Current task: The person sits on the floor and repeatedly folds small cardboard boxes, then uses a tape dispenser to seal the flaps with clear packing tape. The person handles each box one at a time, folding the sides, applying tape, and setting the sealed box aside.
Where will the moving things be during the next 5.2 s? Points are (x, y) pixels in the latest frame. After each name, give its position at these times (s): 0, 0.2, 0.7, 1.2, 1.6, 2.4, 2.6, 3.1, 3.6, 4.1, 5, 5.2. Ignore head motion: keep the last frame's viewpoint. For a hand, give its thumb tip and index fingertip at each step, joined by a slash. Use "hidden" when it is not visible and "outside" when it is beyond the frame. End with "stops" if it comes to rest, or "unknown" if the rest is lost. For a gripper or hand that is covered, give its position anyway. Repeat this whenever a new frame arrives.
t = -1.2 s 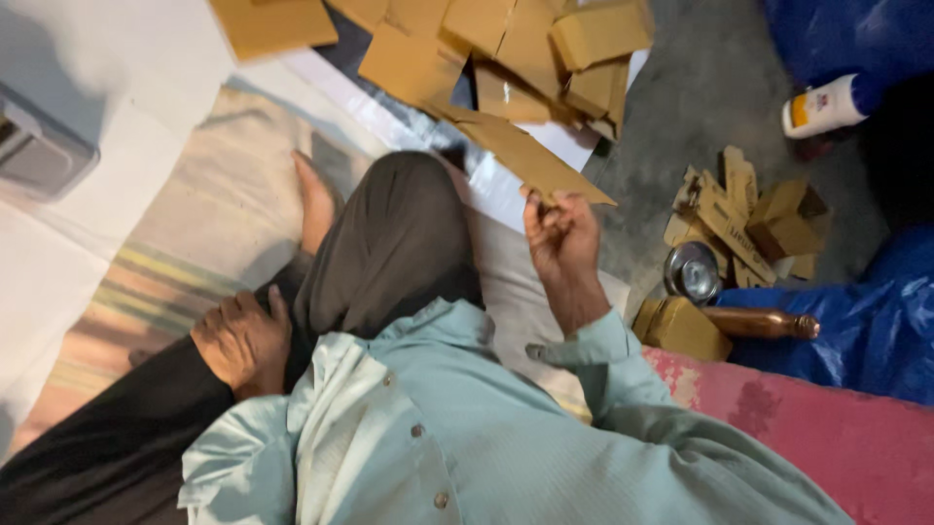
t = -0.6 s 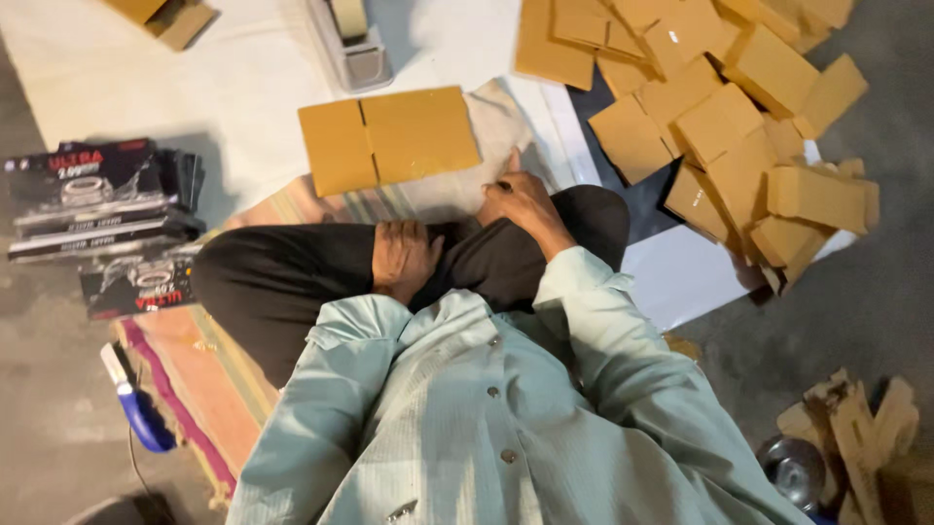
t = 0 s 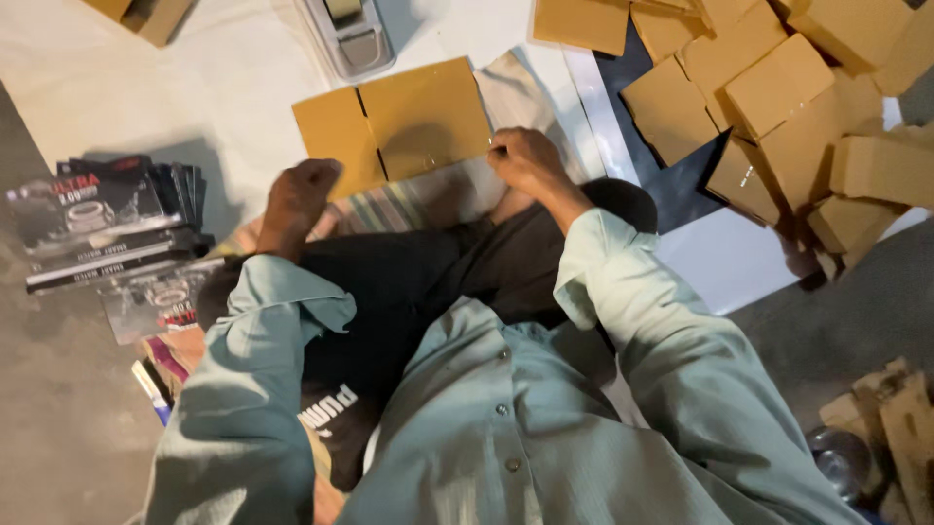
small brown cardboard box: (394, 127) (390, 142) (385, 151) (356, 138) (369, 125) (374, 143) (377, 150) (387, 135) (382, 130) (377, 132) (379, 135) (379, 141)
left hand: (334, 177)/(329, 171) (285, 166)/(290, 171) (280, 157)/(298, 175) (213, 143)/(238, 147) (222, 134)/(255, 114) (287, 120)/(300, 111) (255, 117)/(271, 91) (273, 130)/(290, 110) (280, 137)/(280, 117) (250, 143)/(275, 122) (312, 127)/(292, 122) (325, 135)/(290, 122)
right hand: (489, 154)/(493, 152) (481, 134)/(490, 130) (475, 120)/(492, 125) (488, 70)/(477, 91) (481, 75)/(476, 66) (443, 114)/(452, 91) (440, 97)/(456, 72) (449, 78)/(454, 76) (468, 77)/(462, 70) (475, 62)/(467, 62) (440, 111)/(449, 71) (438, 109)/(448, 78)

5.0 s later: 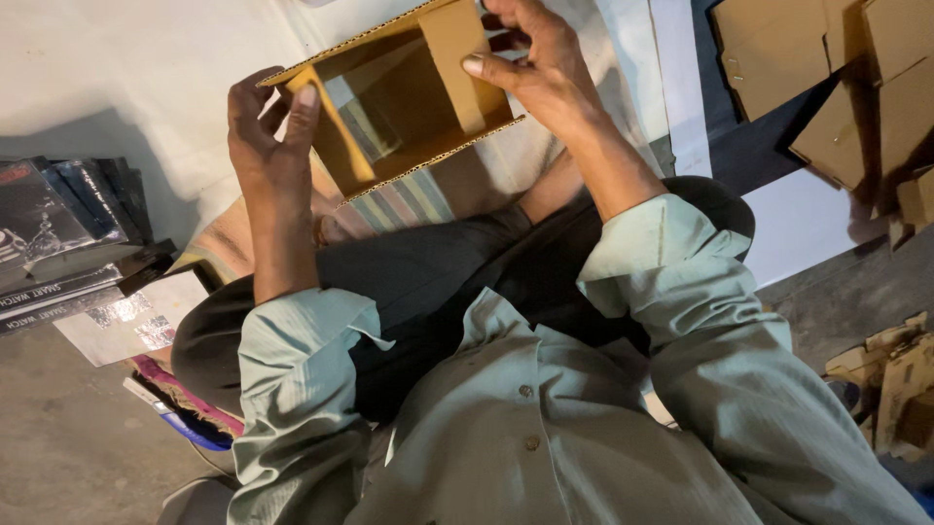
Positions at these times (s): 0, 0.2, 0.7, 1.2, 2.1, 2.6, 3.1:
small brown cardboard box: (394, 90) (393, 98) (392, 95) (399, 94) (393, 97) (419, 96) (425, 112)
left hand: (310, 86)/(283, 75) (326, 94)/(280, 75) (318, 99)/(292, 73) (347, 129)/(270, 52) (353, 150)/(326, 135) (379, 137)/(304, 73) (397, 160)/(343, 105)
right hand: (473, 62)/(488, 5) (472, 60)/(487, 17) (474, 42)/(458, 35) (494, 149)/(476, 65) (475, 99)/(506, 56) (480, 96)/outside (490, 115)/(509, 42)

